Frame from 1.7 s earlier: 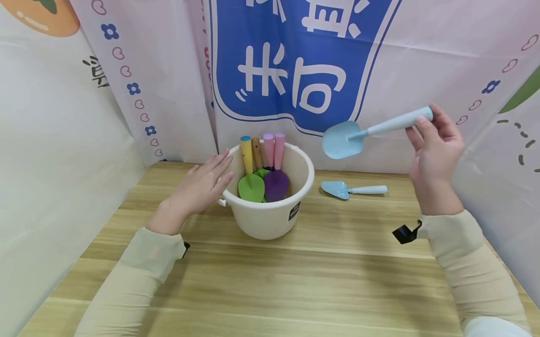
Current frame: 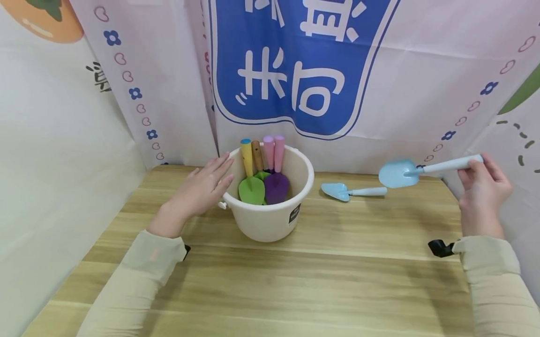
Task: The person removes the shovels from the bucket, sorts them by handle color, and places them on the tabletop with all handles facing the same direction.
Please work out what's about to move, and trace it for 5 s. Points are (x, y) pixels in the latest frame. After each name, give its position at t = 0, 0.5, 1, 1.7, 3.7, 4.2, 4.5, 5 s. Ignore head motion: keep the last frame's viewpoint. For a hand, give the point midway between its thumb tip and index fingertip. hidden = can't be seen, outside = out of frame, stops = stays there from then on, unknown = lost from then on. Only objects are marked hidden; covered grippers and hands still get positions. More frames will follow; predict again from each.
light blue shovel: (429, 169) (435, 178) (440, 189) (429, 195) hidden (419, 199) stops
right hand: (464, 156) (467, 171) (468, 181) (455, 184) unknown

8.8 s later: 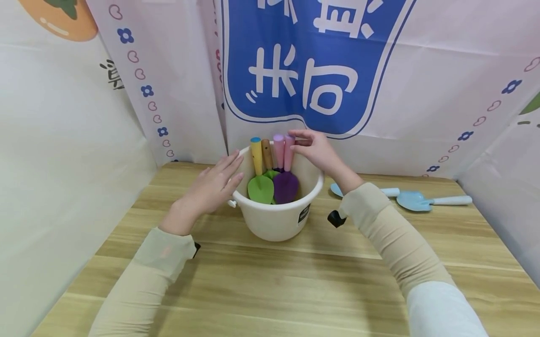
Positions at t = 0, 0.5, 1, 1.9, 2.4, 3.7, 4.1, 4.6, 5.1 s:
purple shovel with pink handle: (288, 169) (290, 171) (290, 173) (304, 157) (311, 156) (360, 153) (379, 158) (384, 180) (374, 201)
right hand: (283, 140) (283, 141) (282, 145) (309, 131) (329, 124) (403, 133) (424, 145) (423, 173) (408, 194)

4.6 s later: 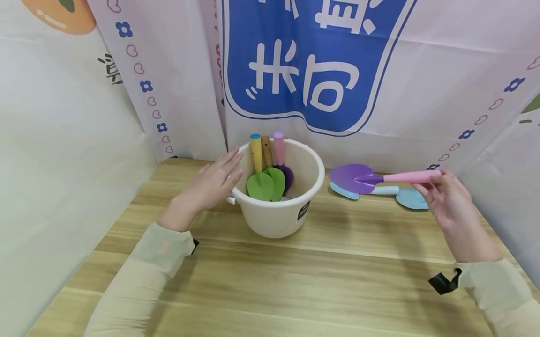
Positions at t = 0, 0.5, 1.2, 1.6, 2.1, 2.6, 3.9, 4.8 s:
purple shovel with pink handle: (384, 178) (376, 201) (368, 216) (364, 218) (361, 216) (364, 217) (364, 220) (354, 220)
right hand: (424, 171) (408, 193) (395, 206) (392, 209) (387, 202) (392, 210) (393, 218) (394, 193)

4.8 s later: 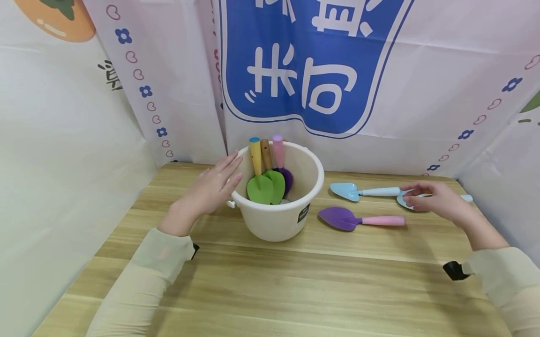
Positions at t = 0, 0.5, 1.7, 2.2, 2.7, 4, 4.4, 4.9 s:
purple shovel with pink handle: (280, 166) (280, 166) (280, 166) (280, 166) (281, 166) (290, 165) (293, 162) (300, 154)
right hand: (394, 194) (368, 177) (287, 148) (273, 145) (268, 145) (279, 144) (284, 142) (293, 136)

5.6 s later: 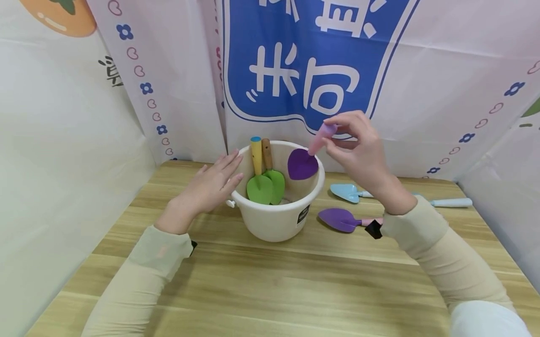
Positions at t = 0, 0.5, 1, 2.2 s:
purple shovel with pink handle: (313, 149) (329, 144) (348, 140) (410, 156)
right hand: (317, 133) (348, 125) (377, 119) (456, 141)

